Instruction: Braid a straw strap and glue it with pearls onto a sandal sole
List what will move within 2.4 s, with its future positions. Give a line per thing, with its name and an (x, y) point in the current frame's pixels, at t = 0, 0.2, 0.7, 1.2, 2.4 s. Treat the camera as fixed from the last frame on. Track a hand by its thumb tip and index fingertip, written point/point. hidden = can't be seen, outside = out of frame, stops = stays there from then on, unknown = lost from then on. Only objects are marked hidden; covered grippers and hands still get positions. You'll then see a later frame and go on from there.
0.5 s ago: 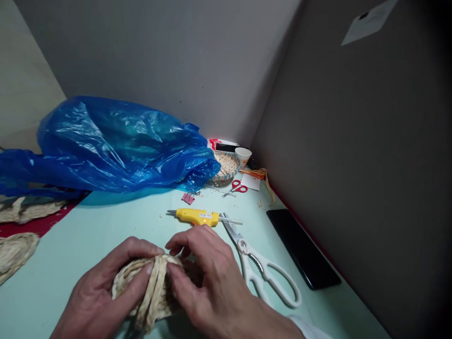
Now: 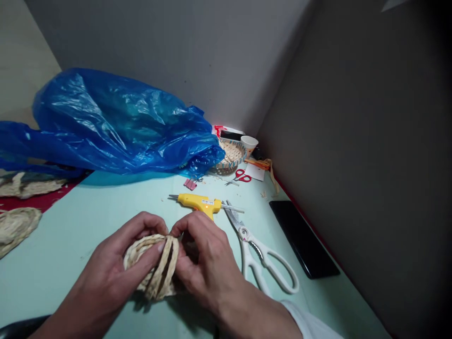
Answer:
woven straw sandal sole with strap: (155, 267) (156, 273) (154, 283) (147, 274) (152, 250)
left hand: (168, 235)/(164, 239) (167, 233)/(165, 240) (171, 240)/(162, 253) (160, 222)/(158, 229) (127, 228)/(140, 205)
right hand: (171, 247)/(172, 247) (171, 245)/(173, 244) (173, 253)/(175, 254) (176, 249)/(175, 220) (173, 238)/(185, 206)

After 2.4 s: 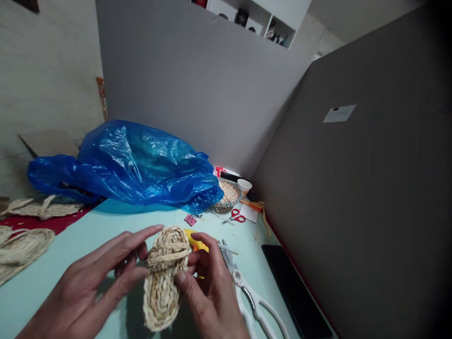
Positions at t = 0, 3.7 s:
woven straw sandal sole with strap: (166, 277) (140, 332)
left hand: (145, 256)/(157, 236) (129, 307)/(135, 278)
right hand: (179, 270)/(188, 240) (201, 267)/(206, 244)

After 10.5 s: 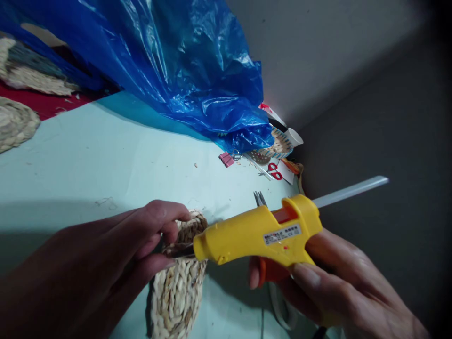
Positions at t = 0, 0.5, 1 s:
yellow hot glue gun: (272, 237) (283, 225) (271, 228)
right hand: (287, 269)/(260, 264) (297, 237)/(270, 233) (287, 249)/(264, 238)

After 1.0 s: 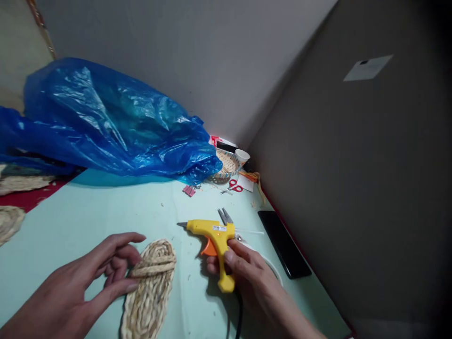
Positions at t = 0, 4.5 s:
woven straw sandal sole with strap: (150, 287) (144, 260)
left hand: (134, 266)/(133, 245) (138, 264)/(144, 244)
right hand: (225, 249)/(217, 247) (217, 164)/(214, 167)

